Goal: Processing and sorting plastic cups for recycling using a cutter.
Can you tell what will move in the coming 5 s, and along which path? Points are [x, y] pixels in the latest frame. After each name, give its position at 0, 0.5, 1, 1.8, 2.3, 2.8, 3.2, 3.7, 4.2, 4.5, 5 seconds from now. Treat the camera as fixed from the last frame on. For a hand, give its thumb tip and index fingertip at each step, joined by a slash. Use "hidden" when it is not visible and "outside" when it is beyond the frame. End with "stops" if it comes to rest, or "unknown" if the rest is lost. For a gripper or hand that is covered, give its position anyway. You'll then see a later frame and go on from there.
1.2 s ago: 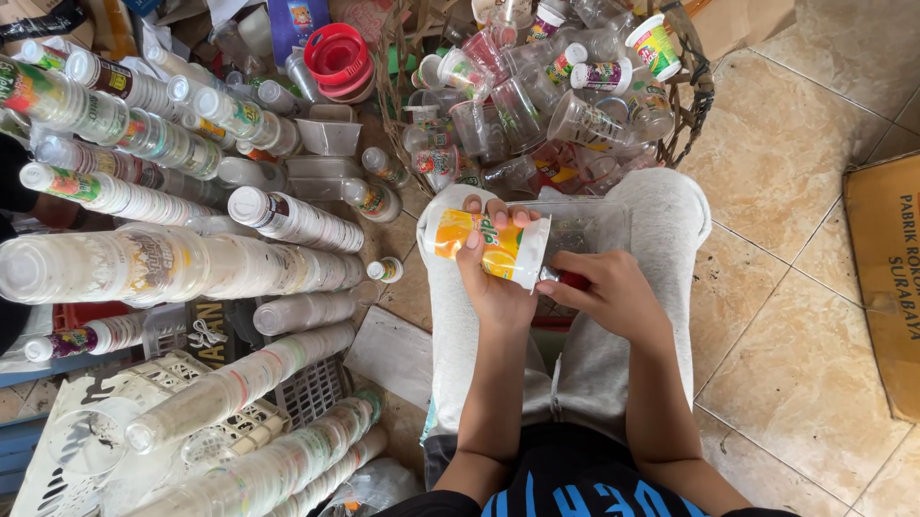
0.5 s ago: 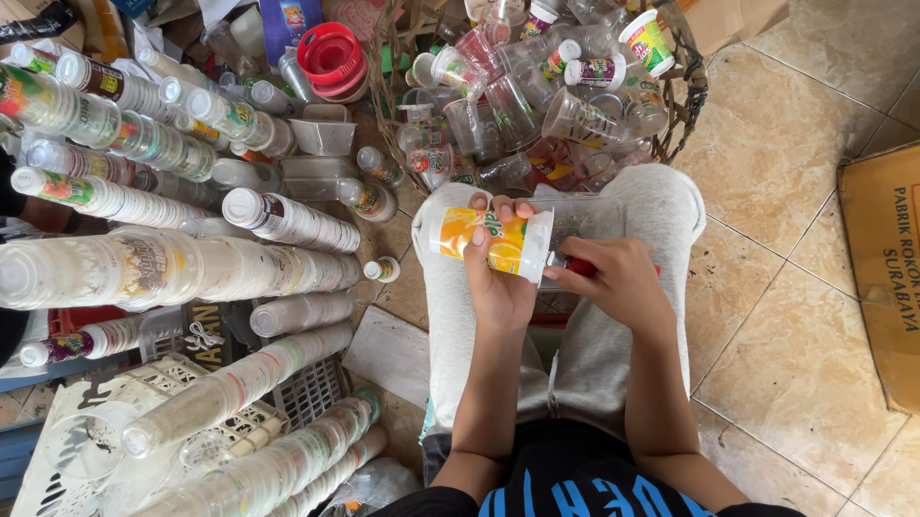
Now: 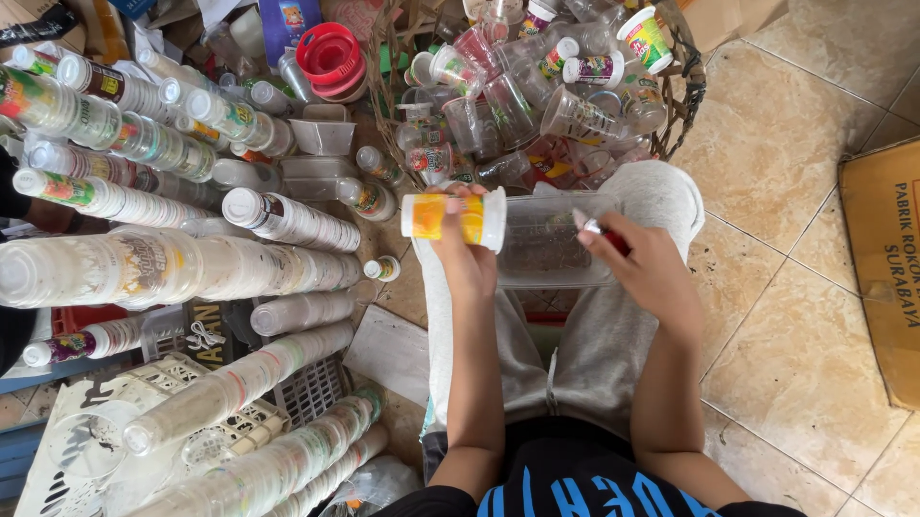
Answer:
yellow and white plastic cup: [454, 218] [506, 215] [494, 222] [518, 253] [528, 259] [528, 247] [545, 245] [543, 248] [529, 250] stops
red-handled cutter: [611, 240] [618, 232] [581, 253] [580, 286] [593, 295] [588, 297] [598, 293] [603, 289] [606, 284] [609, 278] [601, 273]
left hand: [446, 203]/[440, 193] [544, 207]/[513, 192] [444, 198]/[478, 191] [491, 235]/[500, 209] [512, 244]/[514, 219] [529, 243]/[533, 202] [557, 256]/[563, 214] [576, 241]/[551, 194] [558, 233]/[510, 189] [567, 234]/[522, 191] [558, 232]/[524, 193]
right hand: [579, 237]/[594, 245] [592, 218]/[606, 222] [584, 227]/[577, 244] [559, 293]/[560, 269] [568, 287]/[566, 265] [566, 293]/[564, 275] [580, 289]/[581, 270] [582, 282]/[581, 266] [579, 274]/[578, 258] [579, 266]/[578, 250] [574, 258]/[572, 260]

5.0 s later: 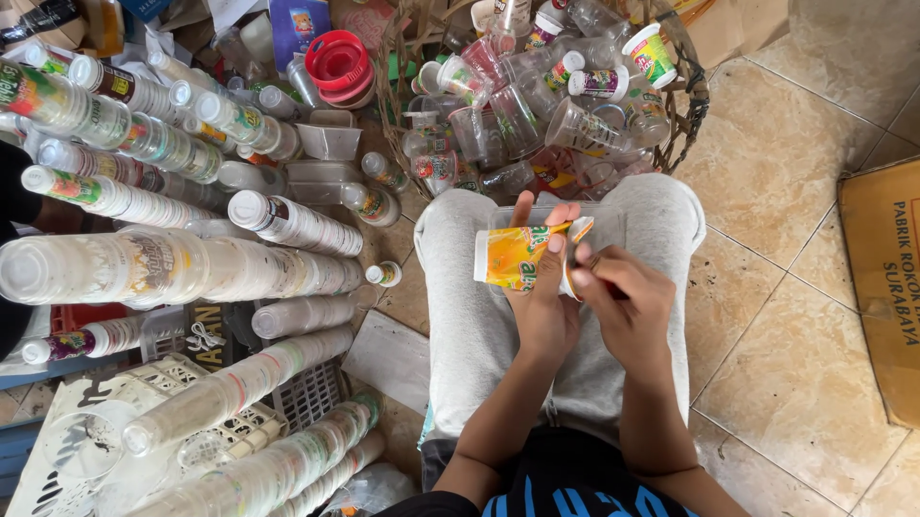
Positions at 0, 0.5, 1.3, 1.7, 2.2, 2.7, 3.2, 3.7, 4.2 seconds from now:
yellow and white plastic cup: [530, 257] [513, 242] [537, 230] [492, 224] [463, 217] stops
red-handled cutter: [601, 283] [636, 270] [654, 263] [669, 263] [624, 276] [593, 266] [609, 264] [623, 271] [600, 270]
left hand: [560, 242]/[526, 203] [507, 227]/[520, 193] [569, 222]/[543, 205] [534, 212]/[492, 199] [504, 210]/[463, 189] [505, 217]/[470, 198] stops
right hand: [575, 268]/[573, 270] [645, 250]/[630, 229] [662, 230]/[645, 211] [691, 222]/[668, 204] [586, 281]/[602, 266] [581, 272]/[608, 261] [576, 260]/[591, 270] [604, 265]/[610, 280] [567, 264]/[582, 278]

